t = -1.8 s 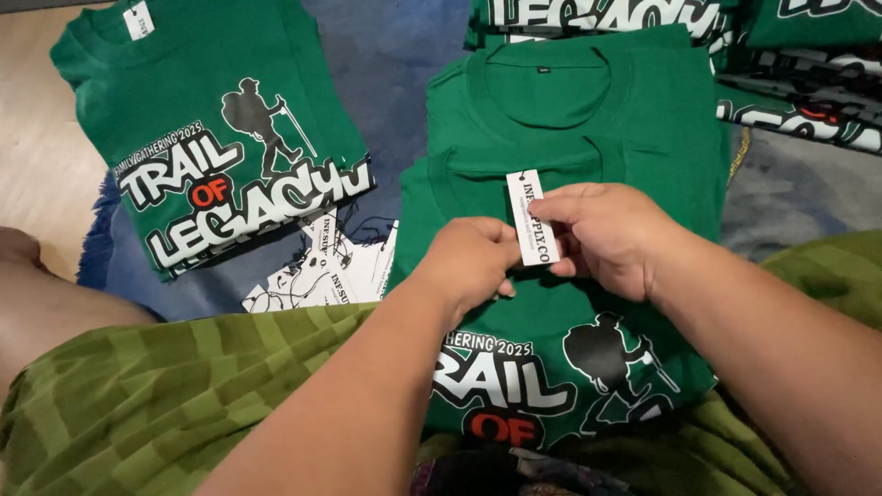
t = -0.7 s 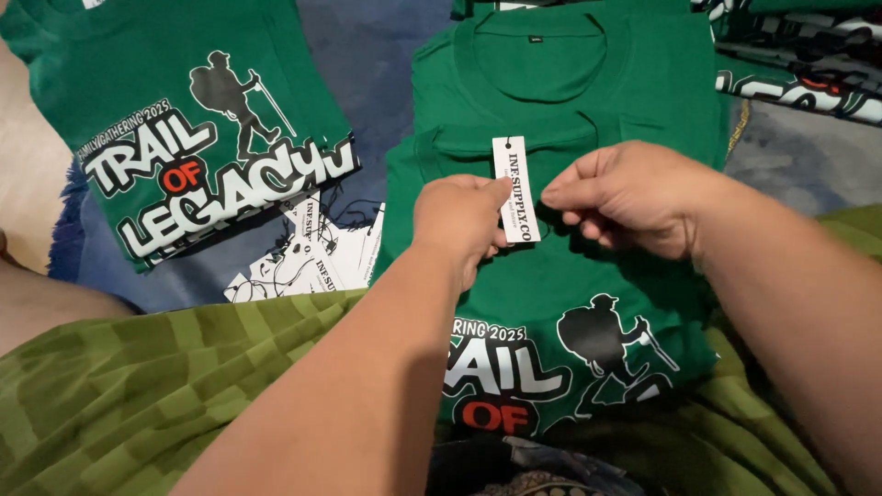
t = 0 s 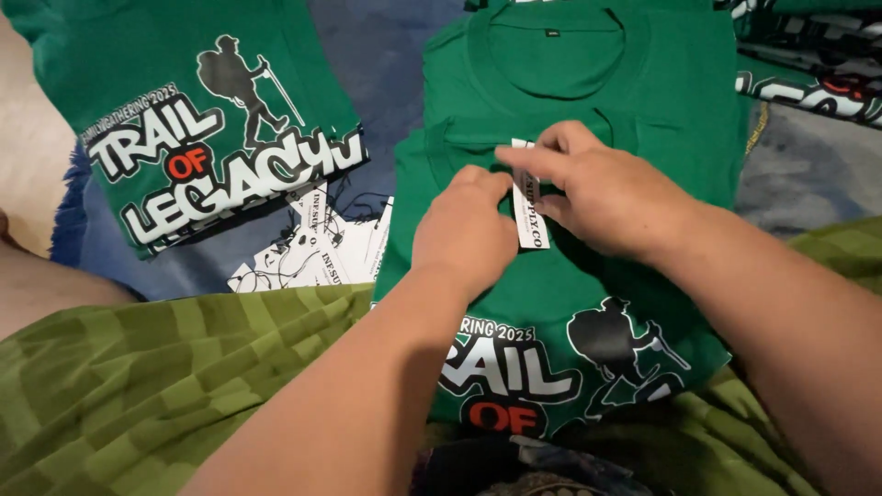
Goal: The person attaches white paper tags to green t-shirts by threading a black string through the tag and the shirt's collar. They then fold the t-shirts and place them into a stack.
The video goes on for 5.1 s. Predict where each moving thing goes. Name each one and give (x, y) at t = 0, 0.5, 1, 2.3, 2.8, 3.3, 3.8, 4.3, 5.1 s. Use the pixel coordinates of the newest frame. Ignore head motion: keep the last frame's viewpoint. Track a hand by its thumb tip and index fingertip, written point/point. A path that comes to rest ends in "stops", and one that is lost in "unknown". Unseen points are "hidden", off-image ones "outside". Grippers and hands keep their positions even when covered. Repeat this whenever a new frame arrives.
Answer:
green printed t-shirt: (554, 278) (554, 278) (554, 278) (543, 282) (549, 267) (534, 262) (372, 170) (251, 138) (226, 89)
white paper tag with black string: (531, 196) (512, 195) (516, 201) (520, 192) (520, 192) (487, 184) (334, 97) (203, 66) hidden
left hand: (498, 219)/(510, 188) (494, 244)/(490, 244) (500, 217)/(493, 213) (449, 200)/(444, 177) (412, 146)/(430, 180) (409, 255)/(422, 234) (260, 183)/(260, 141) (132, 157)/(114, 121) (239, 187)/(221, 118)
right hand: (549, 207)/(507, 160) (534, 176)/(540, 174) (532, 183)/(549, 191) (656, 167)/(668, 147) (659, 189)/(655, 190) (644, 233)/(613, 203) (457, 124)/(423, 74) (323, 93)/(278, 30) (340, 136)/(305, 72)

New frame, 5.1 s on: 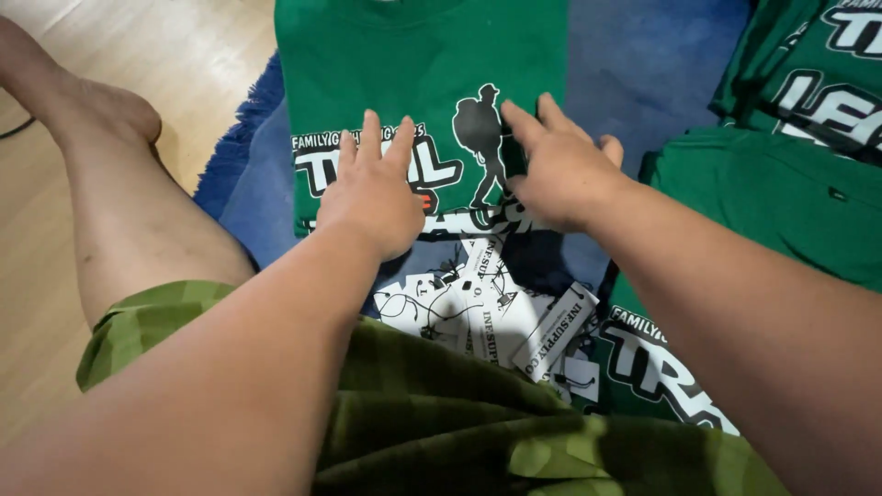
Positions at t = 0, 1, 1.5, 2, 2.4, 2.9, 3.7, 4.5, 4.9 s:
white paper tag with black string: hidden (518, 317) (564, 331) (683, 370) (813, 391) (827, 326) (768, 317) (788, 297) outside
left hand: (399, 204)/(403, 122) (499, 322)/(494, 289) (560, 378)/(546, 337) (686, 361)/(669, 354) (755, 334)/(727, 333) (757, 358)/(762, 320) (829, 370)/(770, 347) (804, 365)/(792, 357) (796, 394)/(801, 392)
right hand: (523, 189)/(510, 107) (548, 340)/(546, 335) (570, 394)/(581, 365) (709, 359)/(699, 341) (879, 363)/(853, 342) outside (822, 341)/(828, 330) (847, 308)/(848, 289) outside

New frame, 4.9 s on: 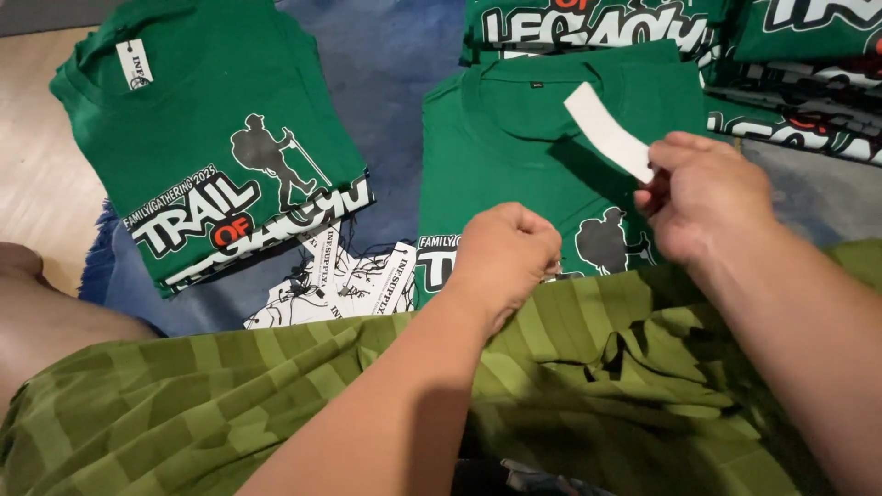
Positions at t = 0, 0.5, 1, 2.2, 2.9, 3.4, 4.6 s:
green printed t-shirt: (562, 179) (562, 179) (562, 179) (559, 190) (550, 195) (524, 283) (524, 283)
white paper tag with black string: (608, 132) (637, 160) (635, 162) (700, 141) (710, 171) (720, 198) (721, 214)
left hand: (545, 248)/(553, 245) (528, 227)/(532, 231) (534, 259)/(535, 255) (549, 298)/(546, 290) (559, 293)/(537, 287) (551, 243)/(538, 251) (511, 173)/(509, 151)
right hand: (660, 147)/(671, 136) (532, 218)/(515, 208) (562, 251)/(562, 254) (676, 184)/(687, 183) (677, 175)/(680, 174) (582, 182)/(586, 185) (548, 162)/(544, 158)

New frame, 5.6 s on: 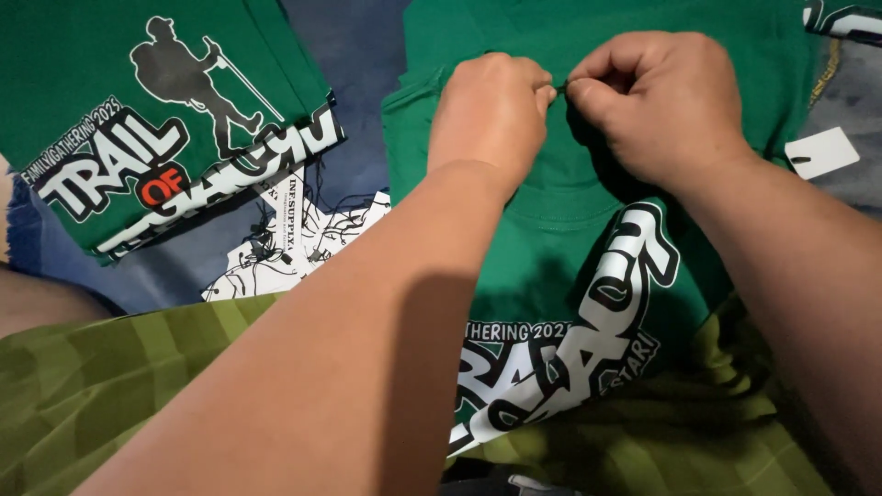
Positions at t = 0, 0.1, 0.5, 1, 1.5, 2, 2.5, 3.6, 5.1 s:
white paper tag with black string: (821, 153) (821, 153) (819, 151) (819, 151) (833, 187) (831, 186) (828, 185) (822, 186) (815, 186)
left hand: (540, 93)/(543, 91) (539, 90)/(542, 88) (526, 93)/(529, 88) (526, 95)/(527, 85) (530, 91)/(531, 83) (528, 102)/(530, 108) (528, 100)/(525, 101) (538, 88)/(540, 104) (525, 80)/(533, 90)
right hand: (586, 91)/(582, 85) (586, 91)/(580, 87) (580, 88)/(578, 84) (578, 89)/(576, 83) (564, 95)/(559, 69) (565, 88)/(561, 81) (571, 86)/(570, 81) (580, 80)/(581, 82) (559, 89)/(560, 90)

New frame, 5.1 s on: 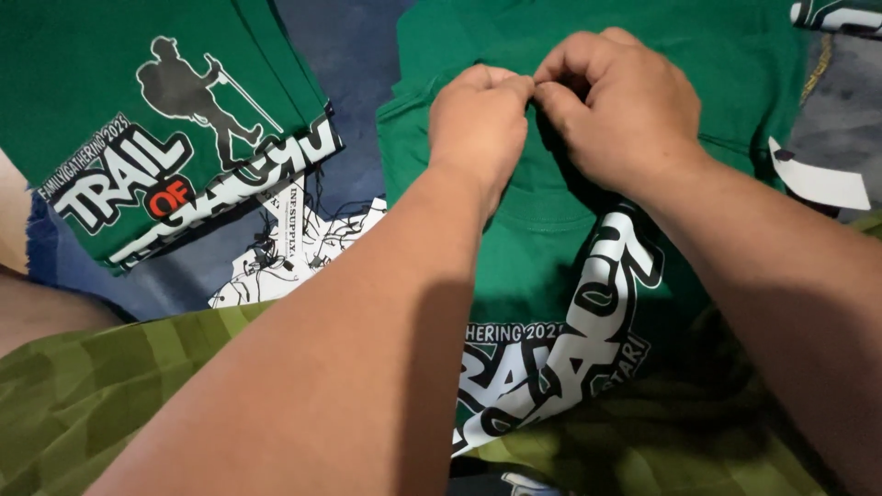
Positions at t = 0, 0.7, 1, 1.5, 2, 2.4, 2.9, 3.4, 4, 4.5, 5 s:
white paper tag with black string: (817, 183) (819, 182) (820, 183) (779, 182) (606, 132) (584, 117) (568, 178) (571, 170) (571, 170) (571, 172) (605, 149)
left hand: (517, 85)/(527, 94) (520, 78)/(531, 95) (521, 87)/(529, 95) (470, 60)/(499, 63) (415, 169)/(425, 180) (461, 208)/(457, 223) (472, 204)/(470, 216) (473, 166)/(420, 188) (422, 125)/(431, 94) (490, 176)/(476, 183) (428, 185)/(422, 193)
right hand: (552, 92)/(554, 92) (559, 94)/(556, 95) (554, 98)/(553, 93) (561, 97)/(562, 97) (624, 162)/(614, 127) (621, 139)/(614, 127) (603, 170)/(604, 138) (659, 123)/(659, 33) (658, 115)/(683, 22) (546, 159)/(589, 118) (592, 119)/(589, 101)

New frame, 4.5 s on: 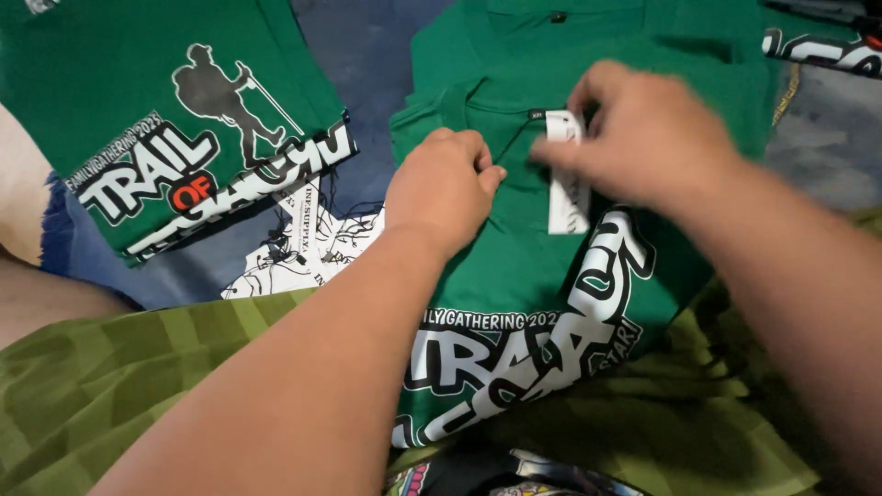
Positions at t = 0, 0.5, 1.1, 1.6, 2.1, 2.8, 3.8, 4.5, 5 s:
white paper tag with black string: (568, 172) (601, 151) (586, 127) (592, 121) (574, 130) (550, 154) (546, 162) stops
left hand: (492, 173)/(479, 180) (432, 181)/(427, 189) (506, 169)/(506, 178) (518, 139)/(513, 140) (482, 202)/(481, 212) (482, 167)/(477, 161) (449, 129)/(456, 86) (408, 100)/(421, 113) (432, 244)/(439, 222)
right hand: (545, 157)/(586, 120) (589, 120)/(586, 103) (600, 105)/(582, 88) (601, 105)/(585, 82) (592, 109)/(582, 89) (562, 144)/(571, 140) (659, 87)/(671, 46) (701, 106)/(693, 46) (692, 217)/(765, 221)

